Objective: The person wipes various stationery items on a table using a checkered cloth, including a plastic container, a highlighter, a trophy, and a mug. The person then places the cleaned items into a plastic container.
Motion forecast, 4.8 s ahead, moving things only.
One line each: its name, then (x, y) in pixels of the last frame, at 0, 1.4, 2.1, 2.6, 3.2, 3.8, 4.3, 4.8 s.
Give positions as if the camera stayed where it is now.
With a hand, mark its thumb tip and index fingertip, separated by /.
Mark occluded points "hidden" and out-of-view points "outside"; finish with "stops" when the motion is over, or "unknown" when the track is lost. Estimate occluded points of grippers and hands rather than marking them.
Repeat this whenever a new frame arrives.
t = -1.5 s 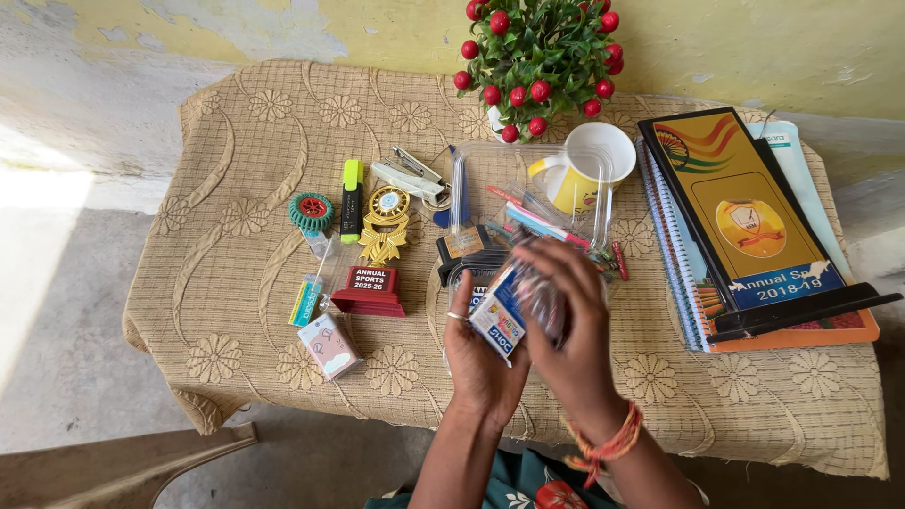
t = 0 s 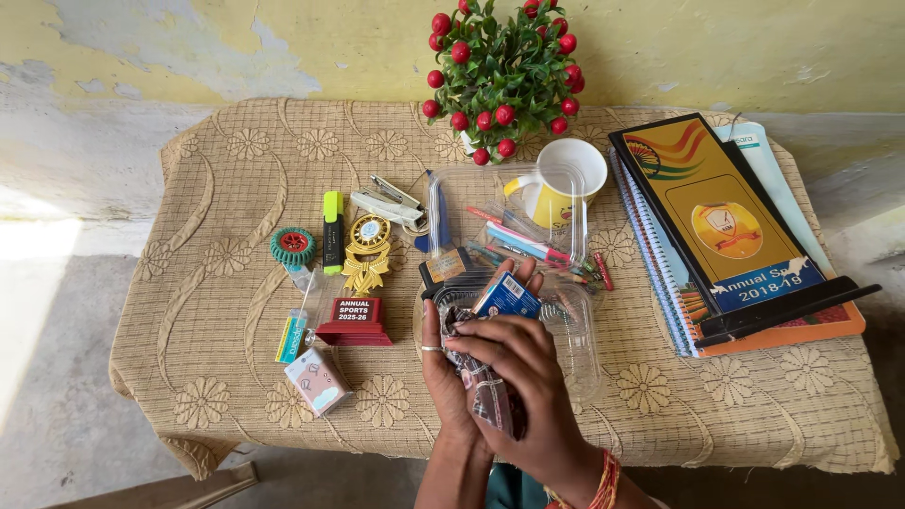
checkered cloth: (485, 385) (517, 333) (621, 296) (590, 293) (600, 312) (614, 312) (617, 301) (605, 302)
small DOMS colour pencil box: (502, 301) (506, 344) (545, 311) (534, 306) (576, 337) (573, 346) (568, 351) (556, 356)
left hand: (422, 304)/(507, 269) (427, 307)/(500, 274) (526, 323)/(505, 307) (531, 317)/(522, 287) (564, 350)/(537, 333) (558, 364)/(557, 298) (549, 381)/(547, 299) (530, 401)/(540, 314)
right hand: (470, 394)/(458, 344) (470, 338)/(478, 285) (564, 296)/(571, 268) (560, 262)/(548, 267) (572, 327)/(575, 299) (585, 322)/(594, 295) (587, 311)/(600, 297) (580, 312)/(603, 290)

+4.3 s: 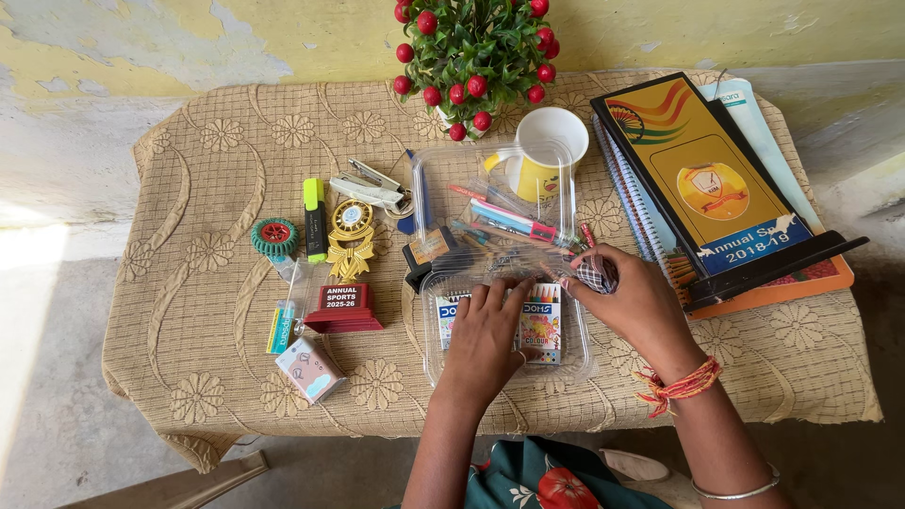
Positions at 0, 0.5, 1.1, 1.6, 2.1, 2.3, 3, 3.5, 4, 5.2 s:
checkered cloth: (595, 273) (585, 275) (579, 275) (579, 275) (575, 275) (575, 281) (482, 291) (483, 290) (497, 261) (565, 267)
small DOMS colour pencil box: (540, 324) (529, 330) (522, 328) (520, 337) (491, 352) stops
green and red toy wheel: (274, 236) (274, 236) (274, 236) (274, 236) (274, 236) (274, 236) (259, 235) (275, 242) (458, 289) (476, 276)
left hand: (534, 357)/(527, 276) (517, 379)/(521, 292) (526, 376)/(507, 287) (529, 375)/(512, 286) (474, 347)/(469, 327) (481, 357)/(480, 329) (322, 249)/(293, 244) (302, 252)/(263, 210) (491, 312)/(450, 256) (458, 285)/(487, 252)
right hand: (567, 285)/(579, 270) (561, 287)/(584, 263) (553, 280)/(570, 267) (555, 284)/(570, 265) (553, 286)/(576, 263) (553, 293)/(573, 274) (475, 305)/(473, 262) (477, 302)/(470, 259) (509, 261)/(492, 222) (592, 229)/(540, 220)

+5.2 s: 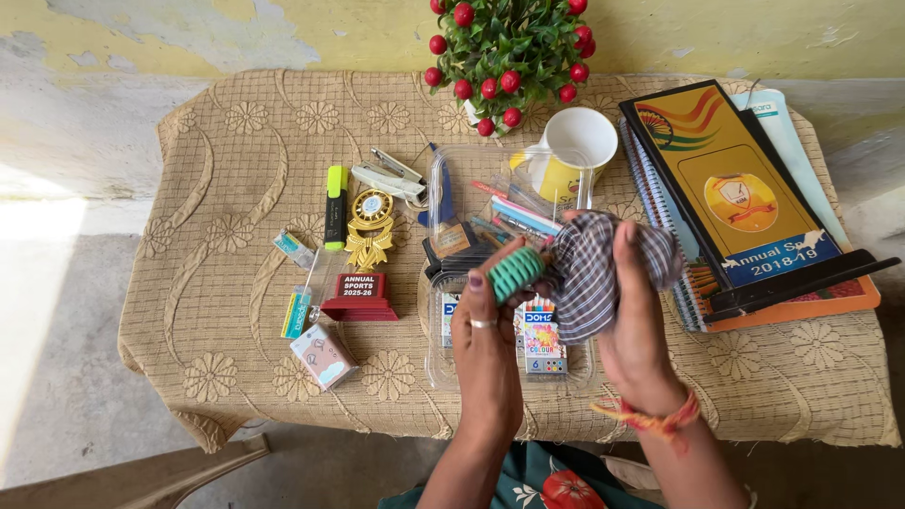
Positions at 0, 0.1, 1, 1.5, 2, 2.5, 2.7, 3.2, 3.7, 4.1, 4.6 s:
checkered cloth: (597, 269) (583, 293) (604, 277) (581, 276) (612, 292) (567, 296) (571, 261) (577, 267) (628, 298) (571, 309) (499, 331)
green and red toy wheel: (515, 271) (518, 264) (544, 289) (552, 293) (561, 296) (507, 286) (527, 290) (535, 296) (552, 300) (489, 299) (449, 317)
left hand: (490, 279)/(517, 249) (486, 272)/(524, 259) (518, 295)/(544, 303) (561, 324)/(540, 280) (586, 325)/(531, 276) (509, 289)/(519, 259) (516, 300)/(518, 256) (523, 311)/(510, 244) (558, 310)/(553, 267) (498, 296)/(491, 268) (408, 269)/(402, 250)
right hand: (629, 232)/(572, 220) (562, 289)/(558, 223) (559, 251)/(577, 226) (535, 298)/(549, 222) (610, 238)/(555, 249) (528, 279)/(532, 229) (552, 214)/(509, 206) (567, 216)/(524, 200) (590, 265)/(601, 240) (528, 314)/(532, 266) (489, 343)/(480, 290)

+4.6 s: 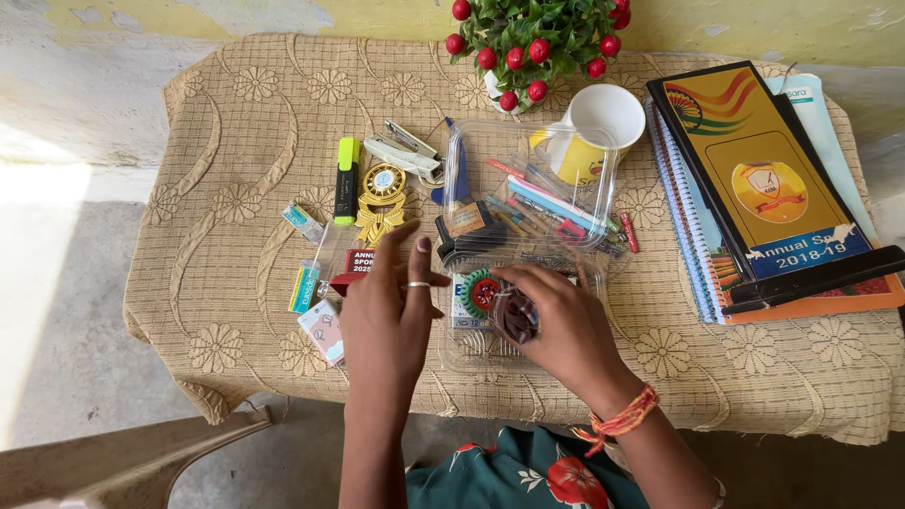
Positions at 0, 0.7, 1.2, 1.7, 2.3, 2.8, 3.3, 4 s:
checkered cloth: (515, 315) (502, 290) (499, 284) (541, 265) (600, 236) (615, 225) (583, 239) (579, 262)
eraser in teal and yellow wrapper: (303, 222) (303, 222) (292, 220) (352, 193) (558, 265) (564, 260) (536, 257) (527, 234)
left hand: (427, 246)/(419, 226) (329, 268)/(304, 255) (314, 224)/(279, 220) (349, 217)/(343, 183) (551, 276)/(561, 234) (555, 286)/(566, 247) (534, 278)/(536, 235) (514, 294)/(509, 223)
right hand: (503, 327)/(498, 272) (508, 314)/(496, 254) (506, 309)/(500, 255) (512, 241)/(512, 223) (587, 177)/(565, 188) (589, 164)/(585, 167) (576, 193)/(547, 191) (539, 255)/(544, 248)

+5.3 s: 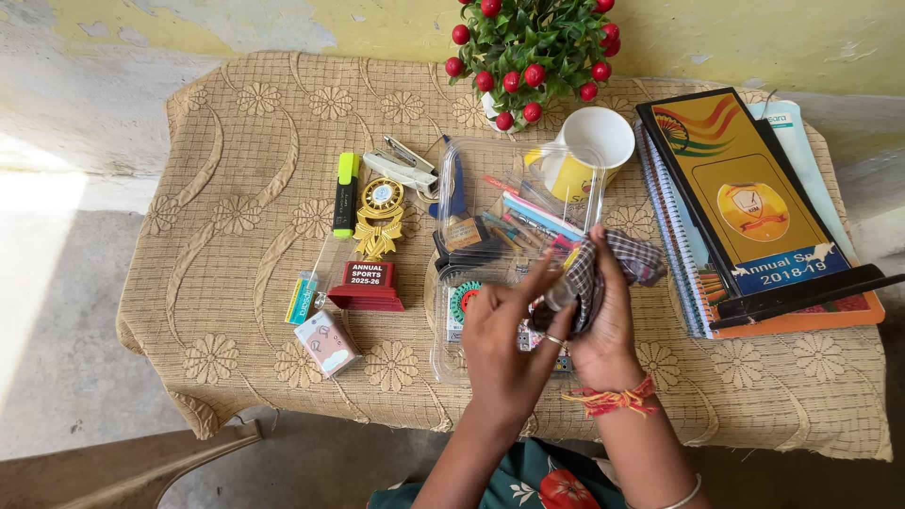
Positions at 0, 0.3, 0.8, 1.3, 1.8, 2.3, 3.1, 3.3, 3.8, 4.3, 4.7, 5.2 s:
checkered cloth: (605, 271) (597, 275) (580, 277) (605, 267) (598, 280) (617, 269) (618, 269) (621, 267) (619, 269) (638, 255) (613, 298) (554, 319)
eraser in teal and yellow wrapper: (566, 273) (558, 249) (553, 257) (548, 267) (544, 272) (575, 285) (562, 284) (561, 278) (558, 284) (555, 291) (530, 289) (521, 300)
left hand: (566, 312)/(544, 254) (524, 288)/(534, 272) (531, 293)/(542, 274) (541, 313)/(537, 258) (534, 301)/(534, 256) (572, 318)/(568, 280) (572, 320)/(576, 299) (572, 313)/(567, 285) (564, 331)/(552, 284) (570, 310)/(552, 269) (527, 304)/(526, 272) (514, 304)/(524, 290)
right hand: (602, 229)/(586, 234) (552, 266)/(573, 226) (539, 273)/(550, 237) (576, 255)/(554, 238) (585, 258)/(553, 243) (611, 218)/(566, 238) (587, 246)/(575, 253) (599, 248)/(570, 245) (587, 247)/(587, 240) (609, 233)/(610, 226) (579, 299)/(581, 261) (567, 342)/(554, 286)

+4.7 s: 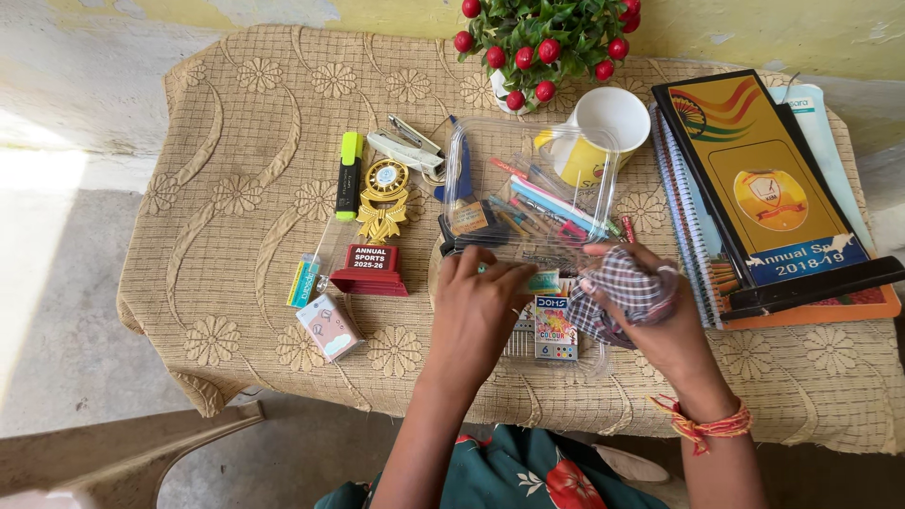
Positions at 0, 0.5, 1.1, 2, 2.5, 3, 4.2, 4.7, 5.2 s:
checkered cloth: (622, 293) (560, 312) (560, 327) (497, 343) (518, 310) (517, 312) (582, 277) (624, 250) (613, 265)
eraser in teal and yellow wrapper: (539, 281) (529, 293) (518, 306) (486, 328) (468, 341) (468, 341) (468, 341) (468, 341) hidden
eraser in teal and yellow wrapper: (303, 281) (303, 281) (303, 281) (303, 281) (306, 272) (285, 262) (531, 243) (561, 294) (558, 265)
left hand: (533, 296)/(533, 263) (519, 296)/(530, 282) (481, 274)/(481, 262) (476, 268)/(476, 254) (291, 289)/(287, 266) (296, 265)/(267, 260) (505, 272)/(525, 253) (581, 303)/(571, 252) (572, 337)/(558, 243)
right hand: (587, 292)/(590, 254) (572, 335)/(561, 278) (563, 348)/(557, 297) (509, 354)/(493, 304) (525, 328)/(516, 281) (525, 335)/(516, 284) (529, 281)/(544, 222) (591, 238)/(578, 234) (572, 277)/(556, 243)

